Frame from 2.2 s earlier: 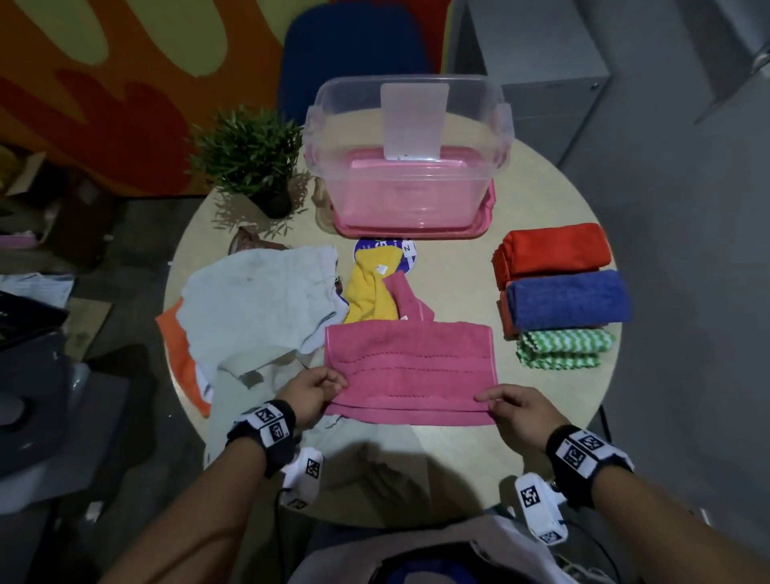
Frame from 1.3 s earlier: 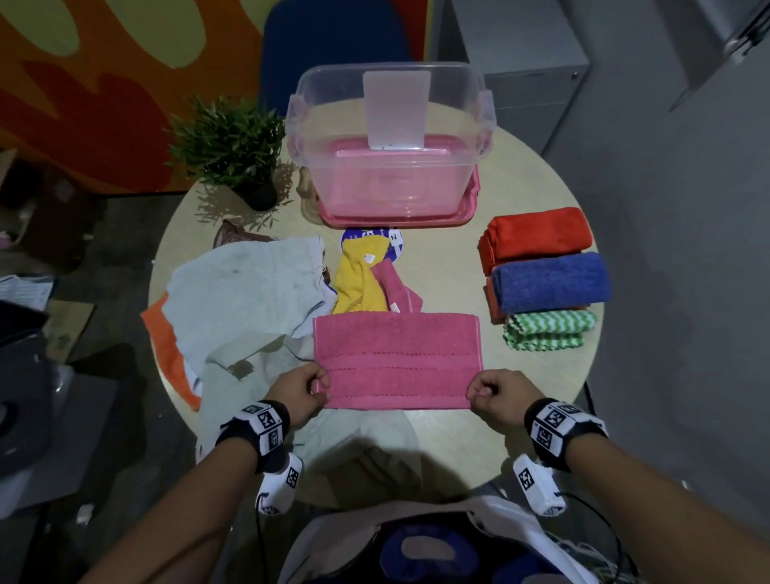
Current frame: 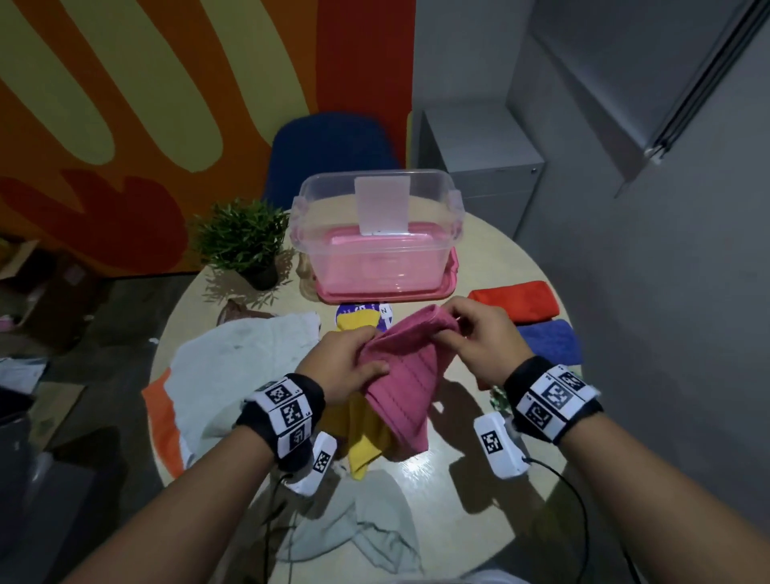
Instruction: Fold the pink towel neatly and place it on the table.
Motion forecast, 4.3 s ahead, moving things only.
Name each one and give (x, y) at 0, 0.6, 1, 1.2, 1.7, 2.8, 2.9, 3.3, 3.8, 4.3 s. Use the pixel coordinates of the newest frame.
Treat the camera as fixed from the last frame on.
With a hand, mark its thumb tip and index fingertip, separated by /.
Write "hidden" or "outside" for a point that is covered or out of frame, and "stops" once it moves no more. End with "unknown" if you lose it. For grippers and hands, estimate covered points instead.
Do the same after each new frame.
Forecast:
pink towel: (407, 373) (450, 448) (452, 456) (450, 448) (450, 445) (451, 425) (450, 423) (447, 427) stops
left hand: (391, 364)/(386, 347) (422, 475)/(421, 467) (415, 438)/(419, 414) (417, 417)/(418, 393) (410, 411)/(411, 388) (415, 402)/(409, 409) (413, 401)/(408, 407) (410, 407)/(411, 406) (407, 401)/(407, 400) (413, 417)/(419, 414)
right hand: (435, 333)/(436, 331) (491, 479)/(478, 465) (487, 450)/(483, 440) (482, 431)/(489, 428) (486, 422)/(493, 413) (494, 424)/(493, 421) (493, 417)/(492, 412) (486, 431)/(492, 412) (484, 431)/(477, 420) (481, 451)/(460, 430)

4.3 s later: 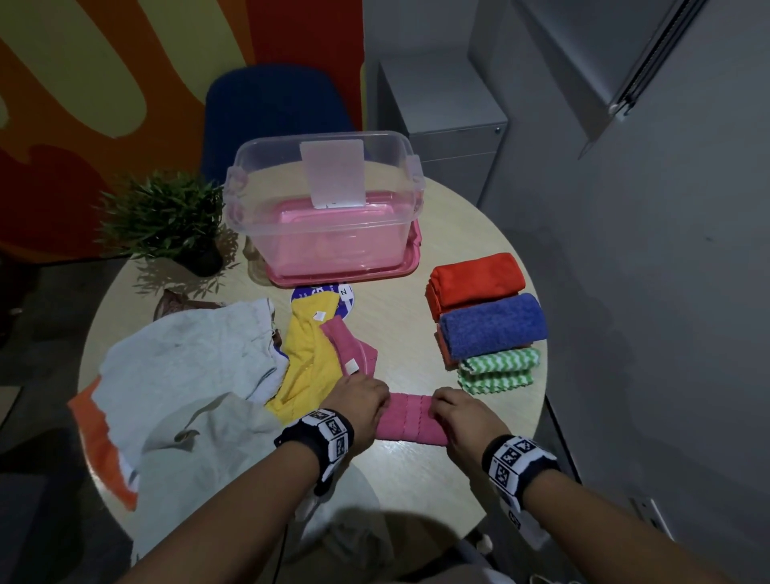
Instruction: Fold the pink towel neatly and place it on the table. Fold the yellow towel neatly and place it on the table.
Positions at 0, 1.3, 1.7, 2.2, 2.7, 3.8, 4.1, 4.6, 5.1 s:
pink towel: (411, 418) (493, 297) (543, 291) (552, 285) (526, 297) (441, 346) stops
yellow towel: (308, 359) (308, 359) (308, 359) (308, 359) (308, 359) (317, 380) (317, 379) (303, 365) (281, 353)
left hand: (379, 406)/(385, 402) (450, 318)/(445, 289) (463, 323)/(469, 303) (461, 315)/(466, 297) (417, 328)/(419, 316) (307, 420)/(319, 406) (299, 442)/(317, 414) (319, 452)/(320, 422) (214, 311)/(238, 303)
right hand: (450, 434)/(429, 414) (523, 309)/(538, 288) (538, 320)/(531, 309) (529, 308)/(525, 302) (515, 324)/(511, 323) (346, 445)/(332, 419) (353, 456)/(330, 422) (328, 407)/(328, 405) (271, 302)/(269, 287)

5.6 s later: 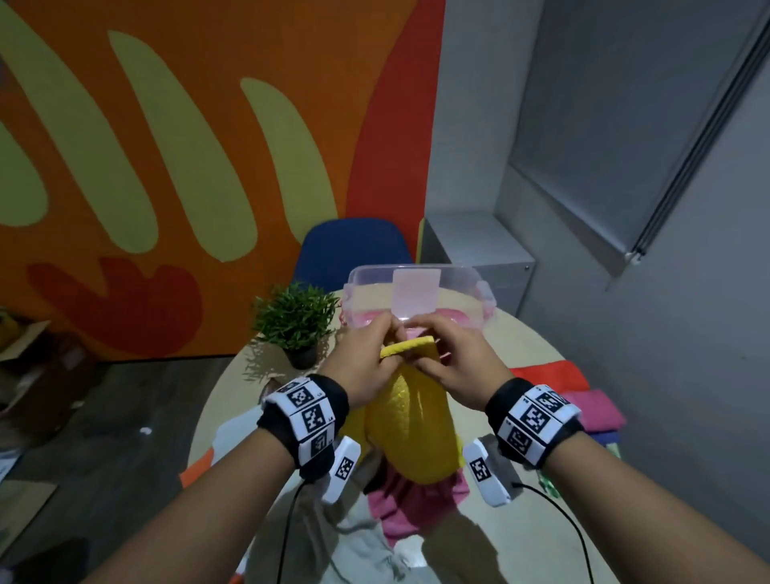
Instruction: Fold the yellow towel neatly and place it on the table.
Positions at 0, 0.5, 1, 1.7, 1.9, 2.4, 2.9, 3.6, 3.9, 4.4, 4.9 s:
yellow towel: (410, 413) (429, 397) (424, 423) (419, 519) (416, 536) (407, 527) (411, 504) (492, 376) (527, 436) (529, 535) (512, 523)
left hand: (402, 354)/(405, 339) (354, 361)/(353, 370) (339, 380)/(337, 382) (331, 512)/(340, 507) (333, 514)/(328, 516) (334, 475)/(339, 469) (387, 453)/(390, 431) (463, 343)/(466, 337) (486, 452)/(478, 435) (510, 533)/(485, 525) (474, 516)/(461, 472)
right hand: (413, 360)/(402, 333) (484, 334)/(471, 341) (511, 344)/(506, 354) (508, 500)/(512, 513) (497, 508)/(498, 518) (480, 481)/(470, 468) (476, 463)/(474, 453) (541, 373)/(543, 366) (565, 449)/(563, 439) (561, 527)/(555, 521) (553, 530)/(544, 514)

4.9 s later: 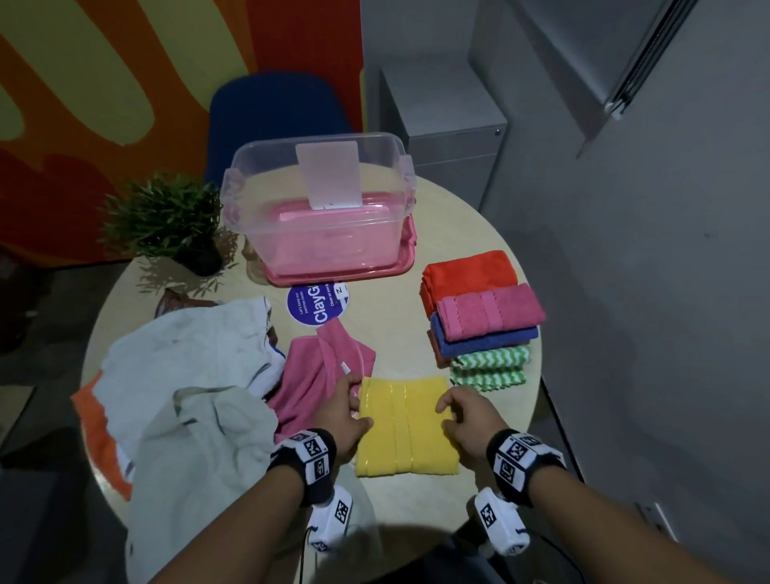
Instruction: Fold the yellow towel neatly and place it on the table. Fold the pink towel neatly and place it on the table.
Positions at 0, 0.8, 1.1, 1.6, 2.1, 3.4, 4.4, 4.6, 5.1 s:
yellow towel: (407, 425) (414, 420) (414, 415) (414, 411) (389, 397) (377, 300) (379, 310) stops
pink towel: (320, 376) (320, 376) (320, 376) (320, 376) (320, 376) (320, 376) (312, 374) (311, 367) (288, 386)
left hand: (370, 420)/(363, 378) (379, 441)/(380, 422) (374, 400)/(368, 393) (377, 395)/(376, 382) (351, 384)/(344, 373) (329, 347)/(354, 308) (294, 326)/(305, 317) (296, 294)/(296, 294) (293, 301)/(295, 313)
right hand: (449, 427)/(440, 414) (450, 432)/(449, 425) (441, 425)/(443, 400) (444, 402)/(445, 384) (418, 444)/(405, 419) (383, 355)/(402, 311) (357, 420)/(345, 384) (360, 423)/(350, 393) (315, 330)/(319, 276)

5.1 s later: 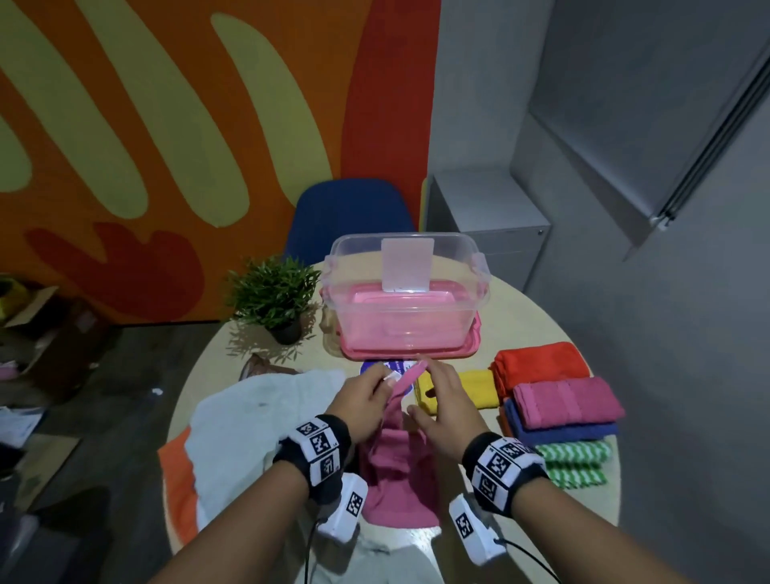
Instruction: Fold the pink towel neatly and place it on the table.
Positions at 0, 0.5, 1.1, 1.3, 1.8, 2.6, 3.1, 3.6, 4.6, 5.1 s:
pink towel: (398, 458) (431, 484) (486, 397) (492, 368) (473, 521) (466, 529) (467, 527) (459, 492) (455, 501) (447, 504)
left hand: (394, 376)/(395, 387) (439, 415)/(427, 412) (352, 362)/(374, 349) (374, 350)/(378, 351) outside (388, 525)/(382, 535) (389, 531)/(388, 536) (389, 451)/(386, 455) (375, 525)/(391, 500) (370, 501)/(364, 500)
right hand: (410, 406)/(415, 355) (455, 402)/(439, 401) (532, 322)/(533, 326) (550, 327)/(542, 336) (539, 533)/(550, 551) (543, 556)/(544, 555) (545, 557)/(546, 559) (520, 456)/(520, 450) (527, 560)/(519, 527) (514, 531)/(500, 490)

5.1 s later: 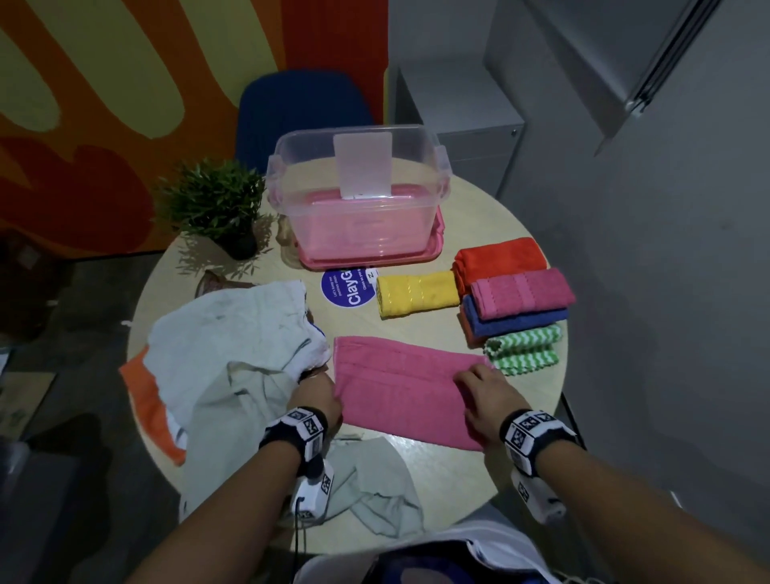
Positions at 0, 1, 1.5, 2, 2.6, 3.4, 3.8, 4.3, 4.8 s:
pink towel: (407, 390) (385, 325) (404, 398) (409, 381) (400, 386) (400, 381) (407, 378) (400, 376) (398, 376)
left hand: (335, 395)/(330, 394) (355, 277)/(365, 252) (370, 433)/(369, 427) (376, 355)/(369, 334) (359, 386)/(370, 356) (368, 407)/(374, 402) (368, 363)/(372, 368) (357, 362)/(362, 365) (378, 374)/(368, 359)
right hand: (468, 407)/(456, 376) (440, 283)/(425, 273) (458, 420)/(448, 417) (442, 353)/(440, 326) (437, 387)/(430, 377) (437, 390)/(441, 395) (442, 358)/(440, 353) (429, 358)/(428, 343) (419, 359)/(423, 347)

